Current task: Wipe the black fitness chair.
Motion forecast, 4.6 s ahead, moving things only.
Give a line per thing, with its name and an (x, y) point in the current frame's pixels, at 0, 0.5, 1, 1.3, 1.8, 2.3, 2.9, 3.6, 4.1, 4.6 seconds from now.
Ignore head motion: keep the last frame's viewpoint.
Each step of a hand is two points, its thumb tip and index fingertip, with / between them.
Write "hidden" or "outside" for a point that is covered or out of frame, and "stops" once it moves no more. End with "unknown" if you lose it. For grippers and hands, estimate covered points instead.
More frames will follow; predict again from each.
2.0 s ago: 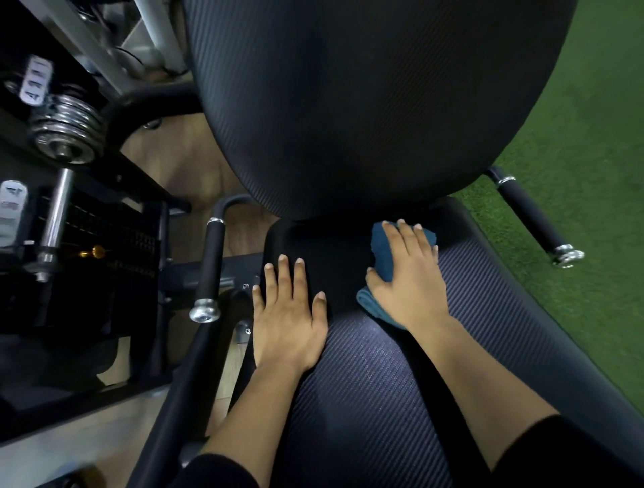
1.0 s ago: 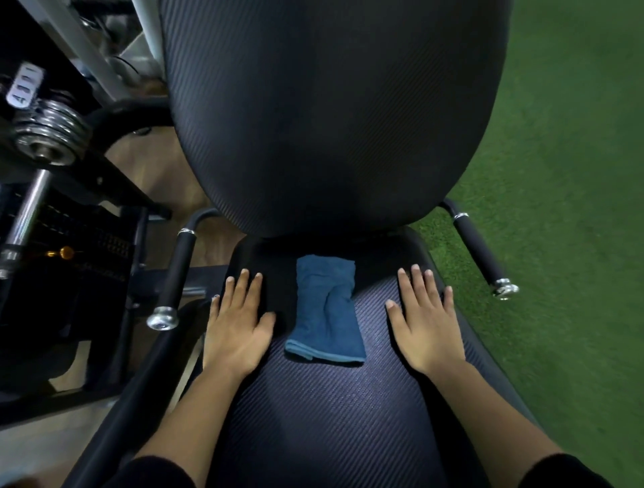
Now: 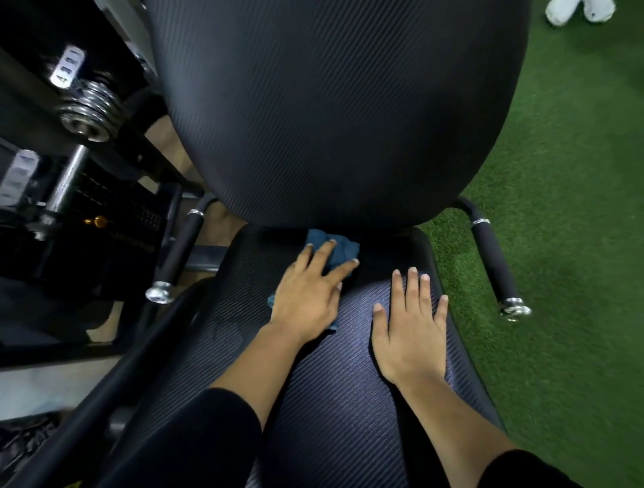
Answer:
blue cleaning cloth: (316, 281) (248, 276) (265, 307) (266, 316) (256, 292) (239, 284) (343, 285) (397, 300) (404, 286) (383, 312)
left hand: (337, 283)/(350, 257) (266, 279)/(267, 248) (291, 296)/(285, 262) (286, 314)/(293, 282) (276, 292)/(278, 259) (261, 274)/(255, 244) (376, 285)/(383, 264) (430, 311)/(446, 296) (438, 291)/(449, 276) (406, 316)/(427, 297)
right hand: (382, 303)/(402, 268) (381, 303)/(401, 269) (380, 303)/(401, 270) (380, 304)/(402, 270) (380, 303)/(402, 270) (378, 302)/(400, 271) (436, 356)/(468, 325) (464, 390)/(480, 354) (472, 401)/(485, 367) (476, 410)/(490, 371)

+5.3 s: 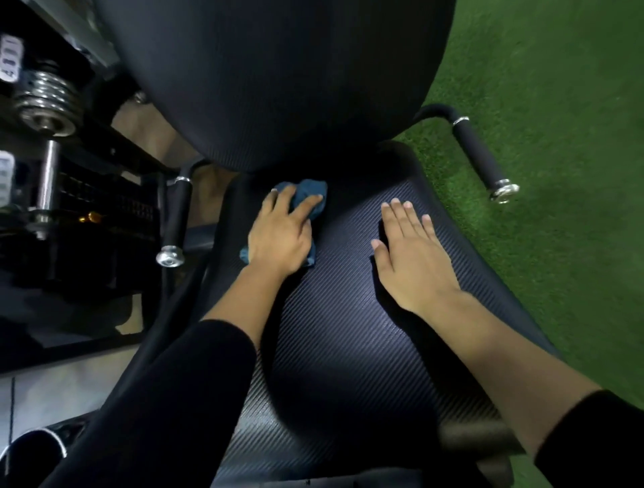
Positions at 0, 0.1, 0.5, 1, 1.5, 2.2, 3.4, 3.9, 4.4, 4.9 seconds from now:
blue cleaning cloth: (290, 224) (293, 248) (253, 243) (210, 349) (230, 373) (202, 407) (354, 362) (267, 300) (245, 283) (296, 275)
left hand: (304, 217)/(313, 195) (309, 244)/(321, 221) (267, 238)/(278, 215) (227, 345)/(233, 310) (250, 371)/(260, 335) (215, 392)/(214, 357) (373, 364)/(377, 323) (284, 283)/(276, 256) (258, 270)/(255, 243) (305, 273)/(315, 241)
right hand: (377, 237)/(389, 200) (367, 236)/(378, 200) (358, 245)/(367, 212) (353, 287)/(363, 246) (352, 358)/(359, 301) (392, 371)/(392, 316) (470, 354)/(454, 296) (396, 296)/(383, 247) (402, 249)/(398, 215) (402, 233)/(401, 199)

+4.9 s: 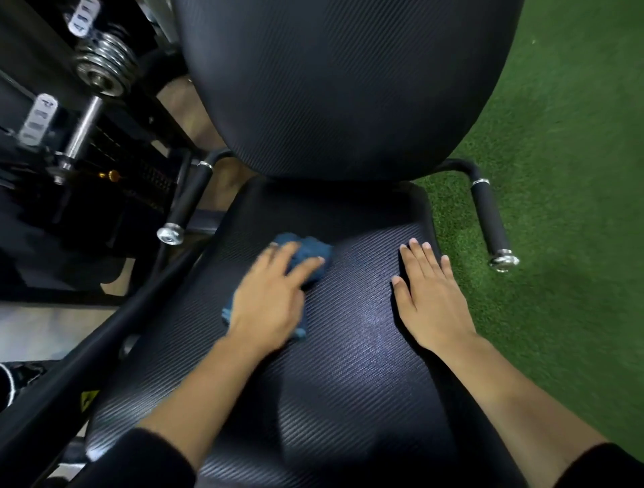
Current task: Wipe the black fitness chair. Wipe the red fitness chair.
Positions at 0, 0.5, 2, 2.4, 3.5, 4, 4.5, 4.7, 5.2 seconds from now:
blue cleaning cloth: (284, 286) (355, 251) (394, 333) (222, 339) (275, 387) (273, 378) (267, 377) (252, 395) outside
left hand: (293, 287)/(312, 259) (377, 253)/(391, 227) (416, 341)/(436, 315) (242, 330)/(254, 298) (304, 372)/(310, 333) (262, 361)/(244, 352) (258, 355)/(246, 353) (246, 387)/(227, 393) outside
right hand: (396, 274)/(404, 242) (423, 289)/(429, 255) (470, 365)/(469, 318) (467, 395)/(466, 335) (417, 414)/(421, 350) (274, 366)/(311, 361) (285, 359)/(304, 356) (269, 372)/(288, 369) outside

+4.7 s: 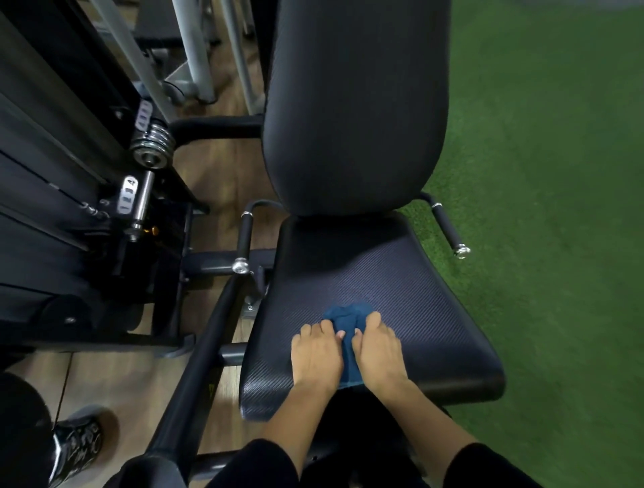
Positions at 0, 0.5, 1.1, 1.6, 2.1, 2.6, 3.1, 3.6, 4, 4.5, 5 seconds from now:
blue cleaning cloth: (347, 344) (312, 425) outside hidden hidden hidden outside outside outside outside outside
left hand: (340, 343)/(328, 350) (293, 404)/(281, 402) outside unknown
right hand: (358, 325)/(366, 324) (318, 405)/(328, 409) outside unknown

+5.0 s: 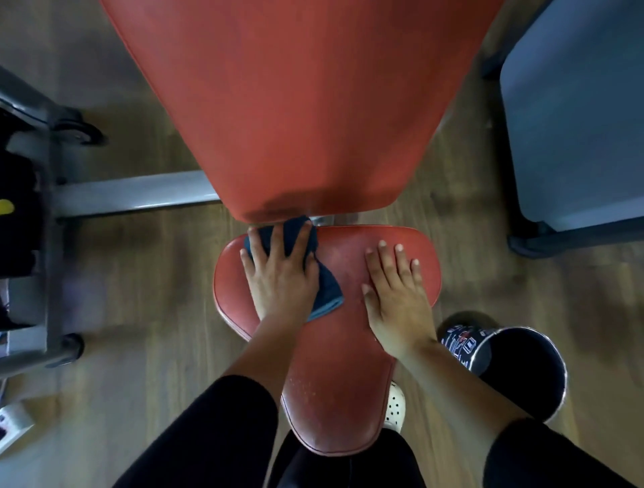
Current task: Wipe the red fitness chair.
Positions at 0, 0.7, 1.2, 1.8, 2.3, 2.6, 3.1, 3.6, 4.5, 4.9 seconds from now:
blue cleaning cloth: (296, 270) (291, 285) (275, 293) (251, 269) (276, 264) (299, 285) (318, 275) (302, 264) (262, 272) (270, 281)
left hand: (309, 256)/(302, 230) (316, 286)/(309, 257) (295, 293)/(294, 261) (268, 261)/(263, 238) (295, 259)/(292, 233) (312, 285)/(320, 256) (330, 274)/(339, 247) (316, 258)/(316, 232) (277, 266)/(275, 240) (283, 275)/(280, 249)
right hand: (368, 283)/(371, 249) (364, 282)/(369, 247) (364, 283)/(369, 247) (364, 282)/(371, 245) (369, 278)/(377, 243) (384, 280)/(400, 244) (385, 280)/(406, 240) (385, 278)/(406, 240) (351, 279)/(360, 238) (381, 277)/(395, 236)

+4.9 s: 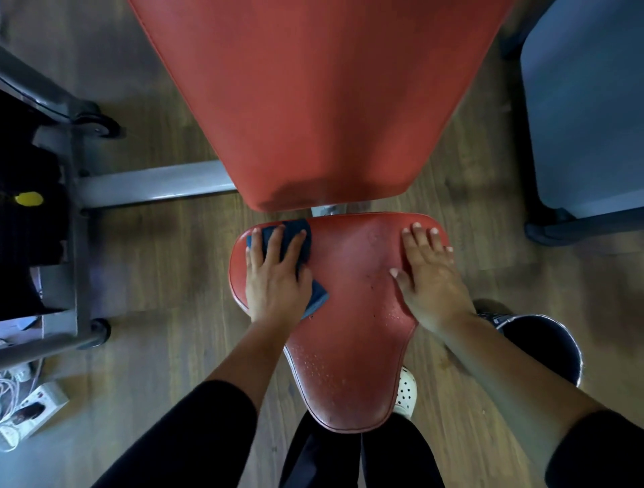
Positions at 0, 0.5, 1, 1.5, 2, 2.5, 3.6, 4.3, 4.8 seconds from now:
blue cleaning cloth: (286, 269) (329, 252) (356, 250) (350, 291) (381, 256) (399, 273) (370, 239) (380, 240) (420, 267)
left hand: (298, 263)/(295, 237) (346, 245)/(343, 220) (373, 246)/(375, 217) (302, 259)/(296, 233) (293, 257)/(285, 231) (318, 257)/(306, 227) (319, 258)/(307, 228) (323, 257)/(311, 227) (330, 262)/(313, 227)
right hand: (394, 265)/(409, 224) (403, 270)/(417, 229) (412, 278)/(424, 230) (366, 264)/(386, 236) (373, 249)/(378, 199) (384, 262)/(385, 231) (349, 216)/(352, 199) (360, 217)/(363, 199) (413, 250)/(442, 223)

